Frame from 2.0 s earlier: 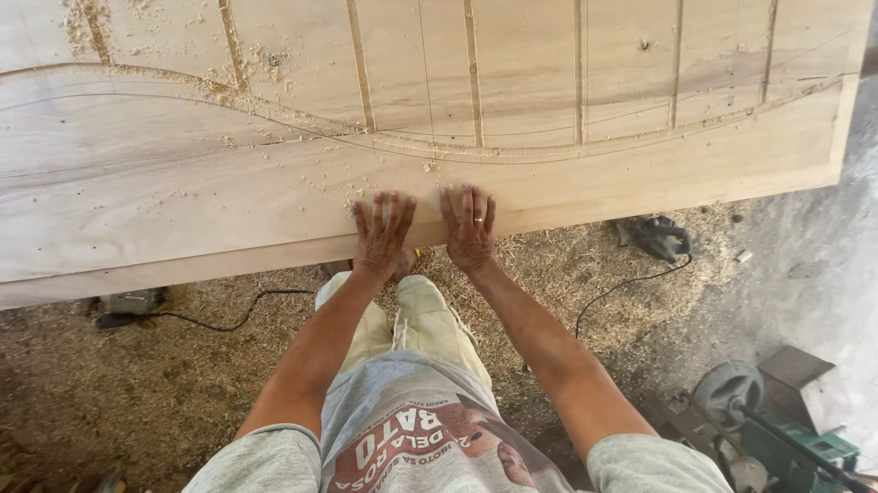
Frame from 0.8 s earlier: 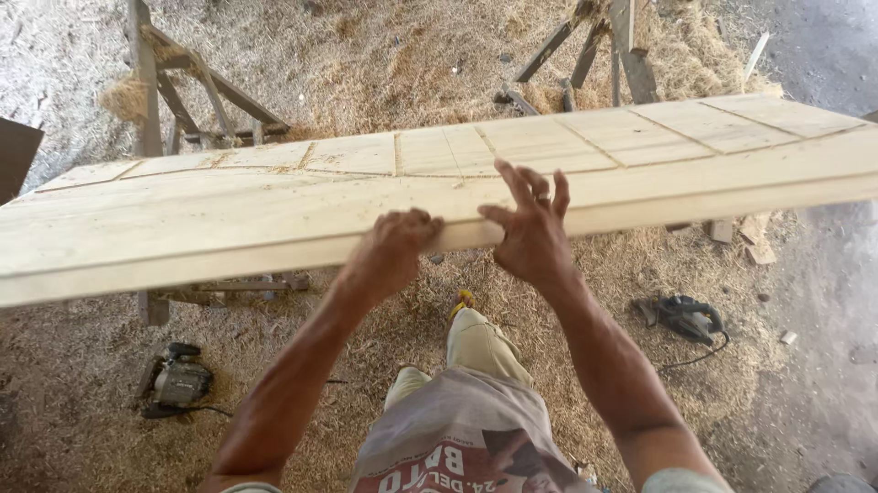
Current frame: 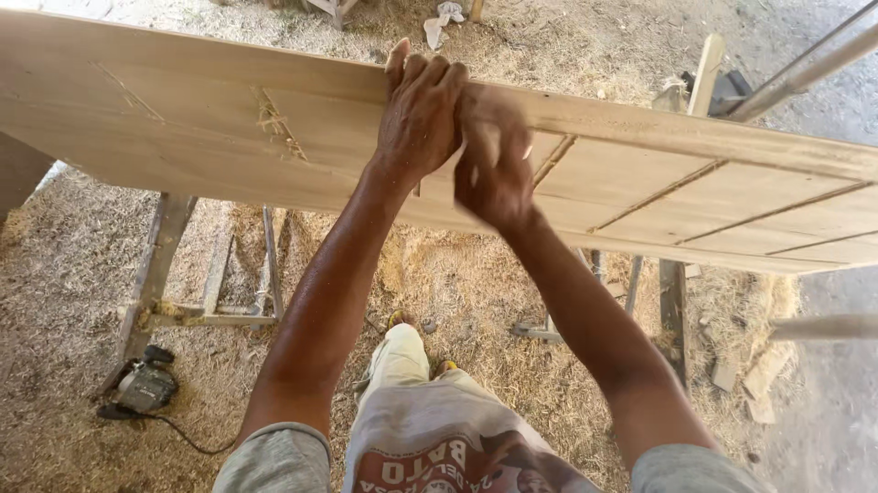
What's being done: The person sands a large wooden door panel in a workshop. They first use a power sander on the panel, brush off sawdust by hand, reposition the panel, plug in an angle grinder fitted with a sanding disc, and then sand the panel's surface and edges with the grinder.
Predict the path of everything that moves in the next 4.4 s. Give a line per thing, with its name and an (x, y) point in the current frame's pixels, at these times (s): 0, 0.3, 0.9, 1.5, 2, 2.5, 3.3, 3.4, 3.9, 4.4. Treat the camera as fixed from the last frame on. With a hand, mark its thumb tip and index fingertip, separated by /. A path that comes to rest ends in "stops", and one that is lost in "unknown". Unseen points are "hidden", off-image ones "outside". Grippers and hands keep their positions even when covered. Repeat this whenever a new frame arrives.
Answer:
large grooved wooden door panel: (439, 157) (438, 147) (438, 145) (444, 160) (482, 202) (451, 319) (422, 314) (422, 303) (419, 289) (388, 290)
left hand: (467, 108)/(459, 72) (497, 58)/(473, 52) (490, 67)/(463, 33) (484, 74)/(452, 59) (428, 163)/(370, 136) (370, 361)/(372, 352) (386, 392)/(379, 399) (385, 377)/(382, 386) (381, 365)/(372, 370) (366, 378)/(364, 403)
right hand: (469, 137)/(472, 109) (434, 332)/(463, 314) (433, 225)/(450, 216) (475, 162)/(487, 155) (626, 174)/(561, 194) (535, 387)/(521, 382) (483, 410)/(478, 412) (482, 397)/(476, 400) (471, 382)/(461, 388) (409, 349)/(406, 371)

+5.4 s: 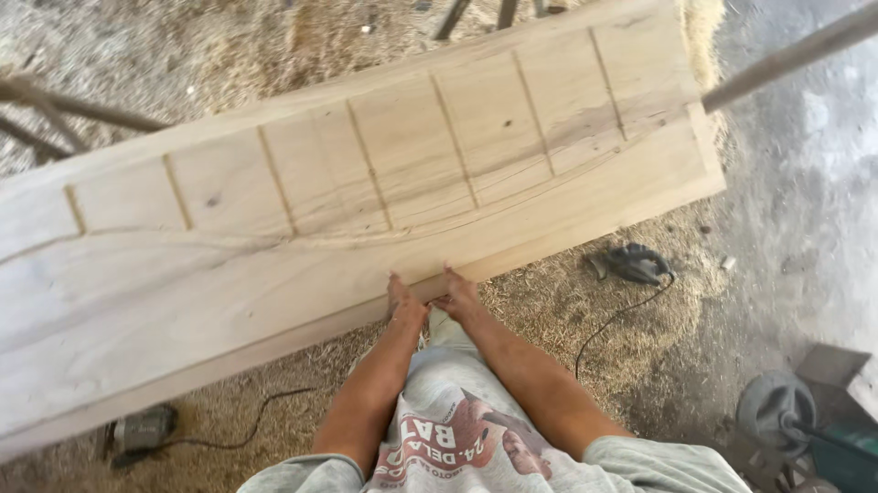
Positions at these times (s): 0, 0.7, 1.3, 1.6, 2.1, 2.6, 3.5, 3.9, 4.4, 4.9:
large grooved wooden door panel: (377, 205) outside stops
left hand: (393, 260)/(412, 269) (387, 269)/(399, 283) outside outside outside outside outside outside outside outside
right hand: (444, 254)/(437, 268) (381, 271)/(380, 290) outside outside outside outside outside outside outside outside

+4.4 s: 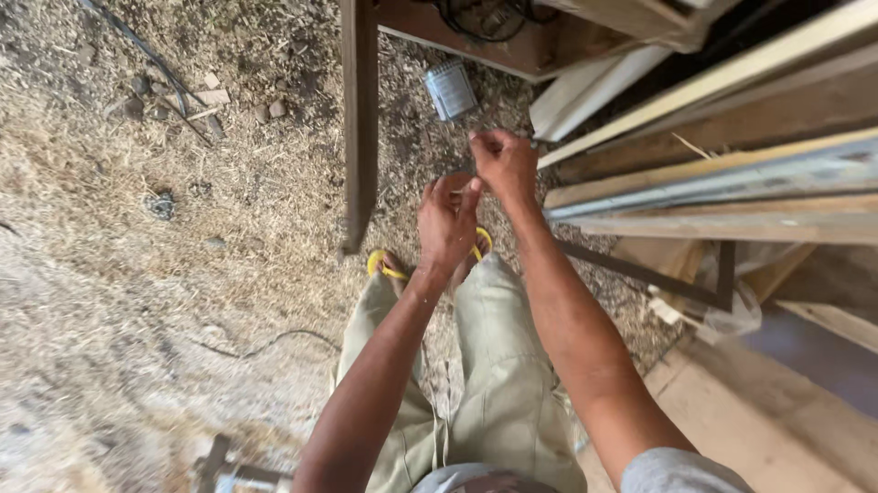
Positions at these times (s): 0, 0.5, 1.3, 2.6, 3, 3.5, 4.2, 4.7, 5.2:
wooden cabinet door: (359, 116) (359, 116) hidden (228, 46) (206, 26) (296, 99) (296, 99) hidden hidden
left hand: (475, 183)/(467, 180) (425, 97)/(424, 94) (403, 94)/(397, 90) (290, 59)/(291, 43) (285, 89)/(282, 82) (252, 228)/(269, 221) outside outside outside
right hand: (473, 135)/(479, 142) (436, 76)/(444, 72) (412, 75)/(412, 73) (282, 1)/outside outside (277, 208)/(286, 196) outside outside outside

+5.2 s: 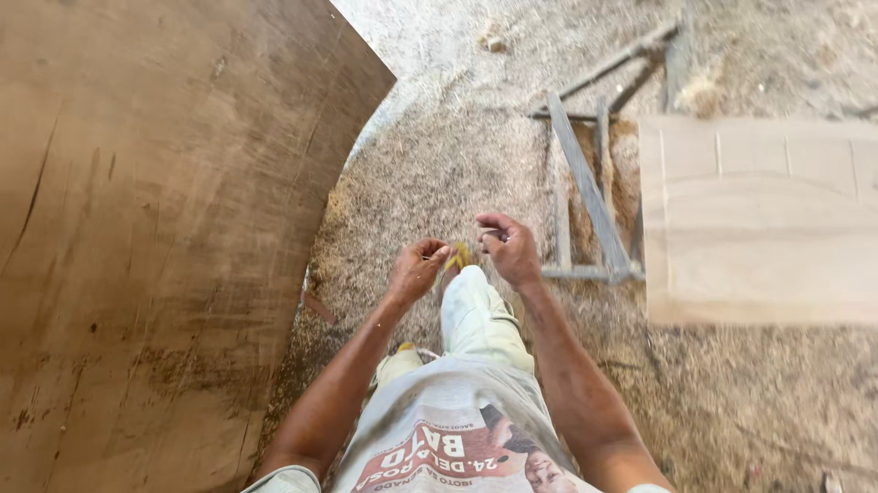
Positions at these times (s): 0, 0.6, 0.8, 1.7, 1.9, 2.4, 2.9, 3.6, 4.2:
left hand: (446, 249)/(446, 251) (439, 0)/(439, 11) outside outside outside outside outside outside outside
right hand: (486, 237)/(479, 220) outside outside outside outside outside outside outside outside

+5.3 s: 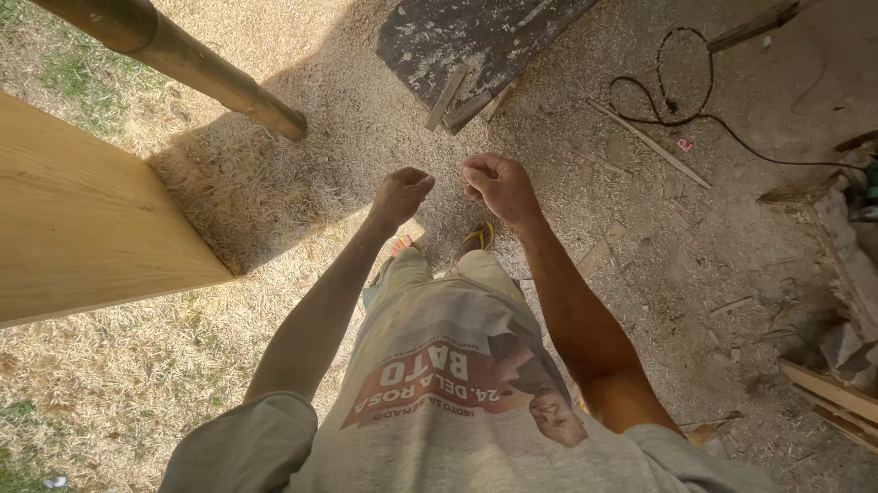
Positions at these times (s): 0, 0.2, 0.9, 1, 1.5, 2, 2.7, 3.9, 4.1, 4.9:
left hand: (432, 176)/(427, 179) (433, 167)/(428, 170) (417, 177)/(414, 180) (421, 176)/(417, 178) (529, 156)/(519, 158) (731, 181)/(712, 187) outside outside outside outside
right hand: (468, 173)/(463, 167) (466, 171)/(460, 166) (447, 178)/(442, 174) (450, 177)/(444, 172) (563, 165)/(554, 159) (773, 204)/(765, 200) outside outside outside outside

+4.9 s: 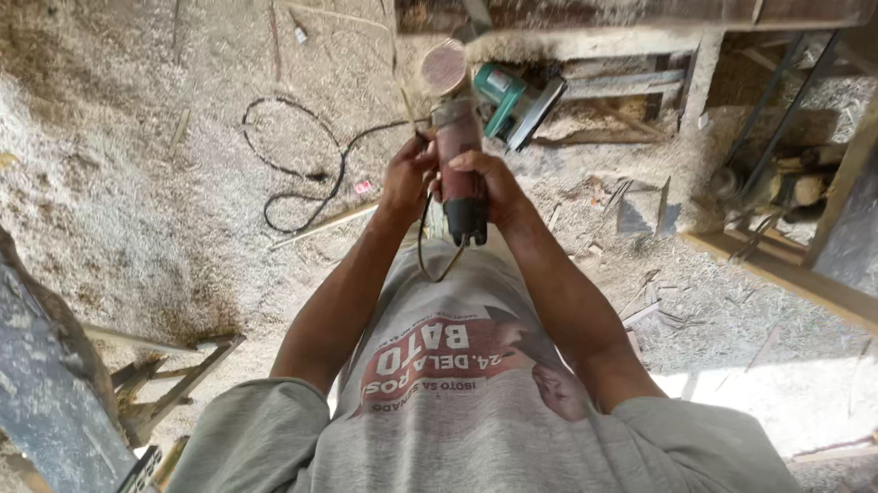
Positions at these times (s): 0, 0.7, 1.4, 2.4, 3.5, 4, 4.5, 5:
red angle grinder with sanding disc: (460, 151) (620, 350) outside outside outside outside outside outside
left hand: (436, 152)/(441, 135) (390, 195)/(407, 207) (705, 442)/(698, 448) outside outside outside outside outside
right hand: (459, 163)/(435, 152) (605, 363)/(603, 346) outside outside outside outside outside outside

